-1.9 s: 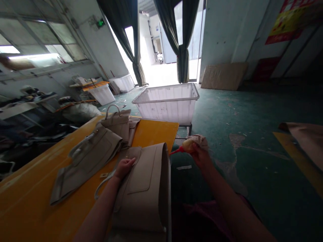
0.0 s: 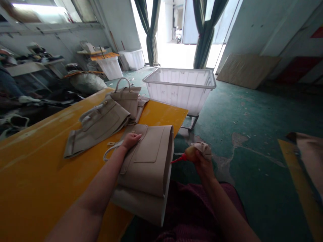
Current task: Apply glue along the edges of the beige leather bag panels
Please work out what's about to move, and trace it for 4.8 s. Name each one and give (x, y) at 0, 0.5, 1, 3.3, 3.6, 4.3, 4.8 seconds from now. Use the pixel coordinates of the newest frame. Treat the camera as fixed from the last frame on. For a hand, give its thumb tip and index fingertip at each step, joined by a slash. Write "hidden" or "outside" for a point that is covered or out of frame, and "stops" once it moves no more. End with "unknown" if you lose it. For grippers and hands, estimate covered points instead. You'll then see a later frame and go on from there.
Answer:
beige leather bag: (146, 163) (145, 162) (145, 160) (148, 152) stops
rag-wrapped glue bottle with red nozzle: (193, 153) (189, 167) (189, 177) (196, 143) (194, 142) (193, 137) (199, 152)
left hand: (142, 135)/(133, 141) (141, 135)/(134, 141) (141, 135)/(134, 141) (134, 160)/(123, 166) stops
right hand: (196, 150)/(199, 145) (193, 164)/(196, 158) (191, 175)/(194, 167) (200, 139)/(203, 140) (198, 139)/(202, 139) (197, 134)/(200, 135) (203, 149)/(204, 146)

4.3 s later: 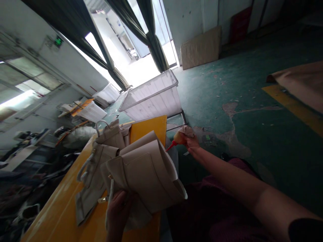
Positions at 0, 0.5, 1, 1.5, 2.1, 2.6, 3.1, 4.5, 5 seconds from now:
rag-wrapped glue bottle with red nozzle: (180, 137) (188, 149) (192, 155) (193, 156) (194, 157) (196, 159) (196, 160) (191, 157) (189, 155)
left hand: (133, 193)/(126, 206) (134, 193)/(126, 205) (133, 197)/(126, 210) (133, 200)/(126, 216) (133, 200)/(125, 215) (132, 202)/(124, 218) (133, 201)/(124, 218) unknown
right hand: (180, 133)/(185, 132) (188, 145)/(191, 141) (194, 151)/(195, 145) unknown

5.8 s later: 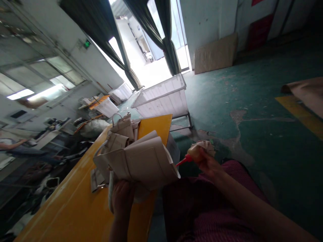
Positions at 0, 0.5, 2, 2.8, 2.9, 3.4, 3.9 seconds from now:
beige leather bag: (139, 165) (134, 173) (131, 170) (137, 173) (139, 175) (138, 178) (139, 179)
rag-wrapped glue bottle with red nozzle: (195, 153) (171, 151) (172, 164) (201, 144) (197, 143) (182, 137) (183, 141)
left hand: (133, 182)/(130, 192) (135, 195)/(139, 198) (102, 149)/(98, 136) (110, 175)/(104, 163) (112, 179)/(106, 167) (107, 186)/(101, 175) (109, 188)/(104, 177)
right hand: (198, 147)/(197, 145) (173, 141)/(169, 142) (175, 155)/(169, 155) (204, 139)/(204, 139) unknown

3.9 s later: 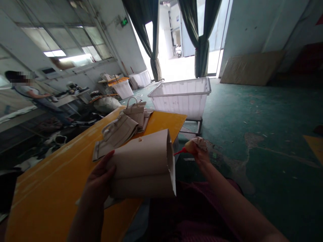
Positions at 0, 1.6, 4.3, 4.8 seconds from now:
beige leather bag: (142, 166) (144, 171) (158, 146) (155, 149)
rag-wrapped glue bottle with red nozzle: (192, 146) (198, 175) (219, 163) (200, 143)
left hand: (115, 164)/(111, 152) (118, 179)/(114, 167) (146, 153)/(143, 150) (144, 159)/(143, 156)
right hand: (193, 143)/(198, 142) (201, 172)/(203, 169) (221, 159)/(220, 160) (202, 140)/(204, 141)

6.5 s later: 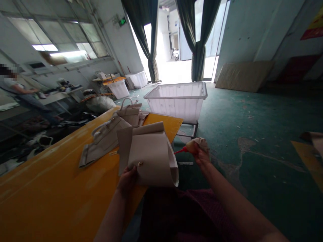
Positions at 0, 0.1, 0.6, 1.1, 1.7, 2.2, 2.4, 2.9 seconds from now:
rag-wrapped glue bottle with red nozzle: hidden (192, 146) (198, 156) (201, 161) (202, 163) stops

